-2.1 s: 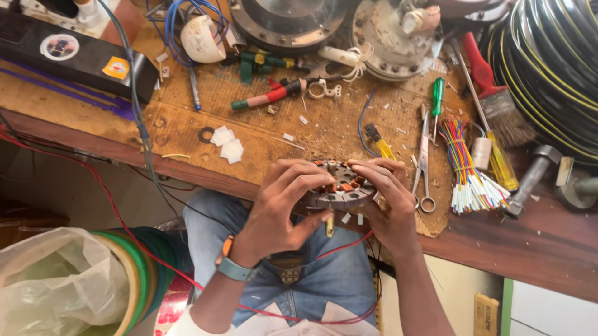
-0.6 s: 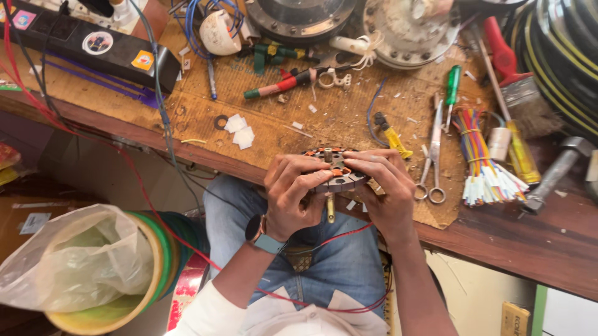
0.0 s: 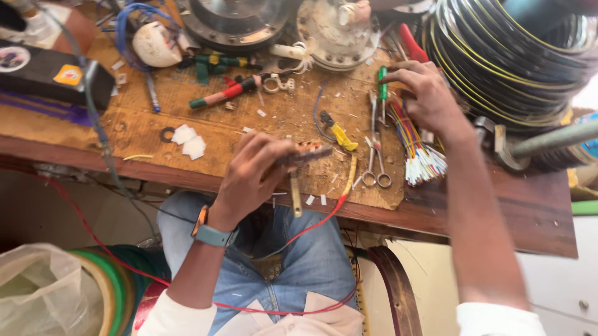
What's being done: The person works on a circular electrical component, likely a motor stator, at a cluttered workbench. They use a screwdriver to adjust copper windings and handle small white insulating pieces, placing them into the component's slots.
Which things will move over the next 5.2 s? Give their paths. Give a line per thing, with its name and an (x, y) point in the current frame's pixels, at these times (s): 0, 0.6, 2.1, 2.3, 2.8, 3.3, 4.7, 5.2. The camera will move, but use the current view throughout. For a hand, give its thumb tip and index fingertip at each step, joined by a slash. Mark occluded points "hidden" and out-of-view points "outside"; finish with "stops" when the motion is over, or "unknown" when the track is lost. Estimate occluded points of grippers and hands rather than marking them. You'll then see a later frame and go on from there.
round motor stator with copper windings and shaft: (301, 155) (291, 124) (281, 131) (293, 131) (298, 137) (288, 140) (296, 140) (293, 137)
green-handled screwdriver: (383, 86) (377, 106) (446, 157) (423, 157) (420, 151) (420, 154) (347, 153) (348, 172)
left hand: (288, 166)/(289, 146) (289, 131)/(279, 112) (281, 141)/(277, 119) (284, 137)/(287, 122) (290, 146)/(299, 124) (277, 157)/(286, 125) (295, 154)/(302, 124) (288, 148)/(292, 126)
right hand: (396, 98)/(382, 82) (385, 110)/(359, 90) (418, 142)/(419, 133) (412, 162)/(413, 127) (401, 154)/(417, 121) (406, 157)/(417, 136) (321, 162)/(346, 134) (321, 164)/(342, 155)

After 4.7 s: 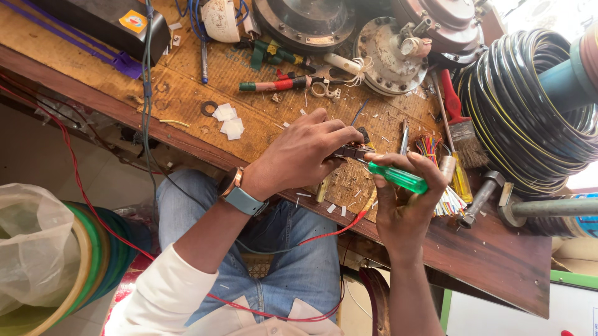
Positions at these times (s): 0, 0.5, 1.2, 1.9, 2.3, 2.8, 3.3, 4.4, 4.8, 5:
round motor stator with copper windings and shaft: (347, 151) (344, 147) (341, 147) (343, 146) (344, 146) (347, 146) (320, 139) stops
green-handled screwdriver: (396, 176) (389, 196) (413, 180) (397, 183) (391, 194) (394, 191) (410, 149) stops
metal scissors: (404, 140) (404, 140) (404, 140) (404, 140) (404, 140) (404, 140) (404, 140) (413, 173) (402, 222) (390, 234)
small white insulating paper piece: hidden hidden hidden hidden hidden hidden hidden (250, 176) (258, 170) (277, 192)
left hand: (341, 165)/(359, 138) (335, 157)/(349, 137) (329, 155)/(336, 136) (325, 149)/(344, 131) (331, 146)/(349, 134) (336, 145)/(352, 134) (296, 146)/(294, 106) (243, 175)/(244, 170) (253, 173)/(257, 162) (269, 191)/(276, 187)
right hand: (372, 179)/(410, 159) (367, 181)/(396, 177) (399, 173)/(435, 169) (384, 175)/(412, 172) (377, 180)/(406, 181) (374, 175)/(404, 175) (460, 159)/(481, 139) (389, 202)/(414, 184) (402, 267)/(425, 234) (395, 274)/(414, 233)

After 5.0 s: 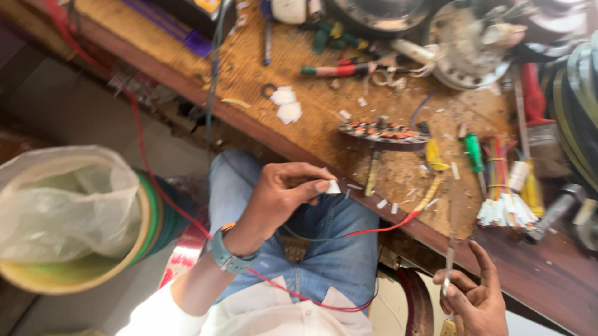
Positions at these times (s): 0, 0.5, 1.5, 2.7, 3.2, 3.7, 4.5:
metal scissors: (451, 245) (336, 239) (325, 239) (316, 235) (312, 234) (325, 249) (367, 256)
small white insulating paper piece: (333, 187) (338, 212) (328, 206) (329, 201) (325, 207) (329, 195) (326, 183)
left hand: (325, 185)/(332, 181) (335, 208)/(335, 204) (325, 200)/(326, 202) (326, 196)/(328, 192) (324, 202)/(324, 196) (325, 191)/(327, 187) (319, 185)/(324, 171)
right hand: (441, 283)/(466, 244) (327, 306)/(319, 257) (327, 300)/(316, 266) (321, 299)/(316, 245) (318, 298)/(313, 252) (321, 299)/(318, 264) (374, 289)/(374, 245)

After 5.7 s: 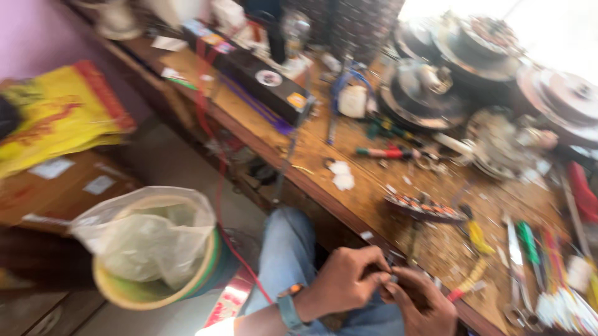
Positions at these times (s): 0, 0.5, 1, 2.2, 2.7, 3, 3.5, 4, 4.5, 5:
small white insulating paper piece: (392, 278) (411, 291) (399, 287) (408, 269) (396, 273) (412, 293) (408, 292) (403, 288) (394, 281) (398, 288)
left hand: (389, 278)/(385, 271) (406, 295)/(404, 289) (395, 286)/(390, 284) (399, 277)/(397, 270) (389, 274)/(393, 267) (408, 293)/(407, 283) (406, 289)/(406, 286) (400, 285)/(396, 285) (390, 283)/(389, 278) (398, 286)/(395, 278)
right hand: (394, 285)/(398, 270) (412, 294)/(415, 285) (402, 294)/(405, 282) (418, 266)/(426, 265) (400, 276)/(407, 268) (410, 292)/(418, 287) (407, 293)/(418, 289) (405, 295)/(411, 285) (397, 281)/(397, 277) (395, 294)/(401, 282)

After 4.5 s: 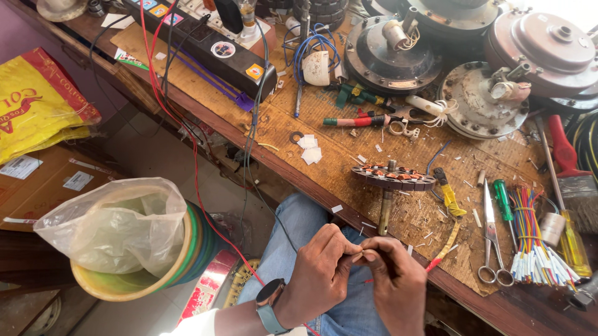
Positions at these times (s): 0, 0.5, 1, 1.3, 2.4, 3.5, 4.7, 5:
round motor stator with copper windings and shaft: (392, 176) (392, 176) (392, 176) (392, 176) (413, 183) (416, 184) (396, 181) (395, 181)
small white insulating paper piece: (362, 251) (365, 257) (368, 286) (362, 279) (444, 203) (427, 193) (408, 189) (409, 186)
left hand: (355, 253)/(353, 249) (360, 255)/(357, 248) (365, 293)/(365, 274) (357, 282)/(354, 276) (408, 190)/(415, 173) (404, 186)/(420, 171) (403, 193)/(419, 173) (395, 192)/(409, 177)
right hand: (366, 250)/(367, 247) (366, 263)/(371, 251) (376, 279)/(378, 278) (366, 275)/(367, 274) (449, 206)/(454, 204) (439, 196)/(436, 189) (420, 194)/(418, 186) (420, 191)/(419, 182)

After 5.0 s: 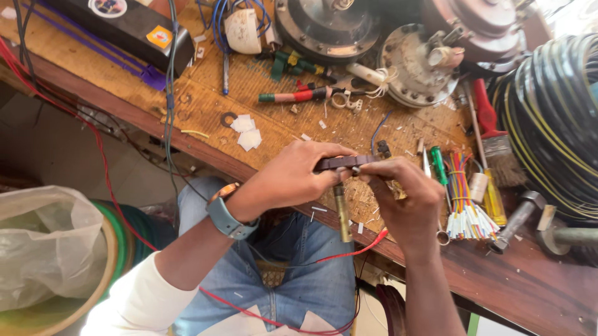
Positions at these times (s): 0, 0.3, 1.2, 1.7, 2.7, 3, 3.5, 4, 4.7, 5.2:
round motor stator with copper windings and shaft: (342, 164) (355, 160) (366, 155) (371, 159) (376, 148) (377, 150) (374, 147) (353, 161) (324, 158) (326, 160)
small white insulating paper piece: (356, 170) (363, 168) (371, 167) (377, 171) (373, 160) (375, 161) (377, 158) (377, 169) (335, 105) (343, 109)
left hand: (342, 176)/(355, 158) (354, 173)/(356, 157) (362, 171)/(347, 164) (366, 176)/(352, 167) (367, 165)/(354, 161) (359, 164)/(353, 160) (359, 162)/(352, 157) (351, 175)/(351, 160) (300, 175)/(311, 151) (309, 179)/(327, 162)
right hand: (367, 173)/(366, 165) (373, 173)/(375, 166) (381, 174)/(379, 163) (388, 173)/(384, 165) (382, 169)/(382, 159) (391, 176)/(382, 161) (384, 171)/(381, 156) (389, 169)/(390, 166) (343, 108)/(345, 103) (351, 111)/(355, 110)

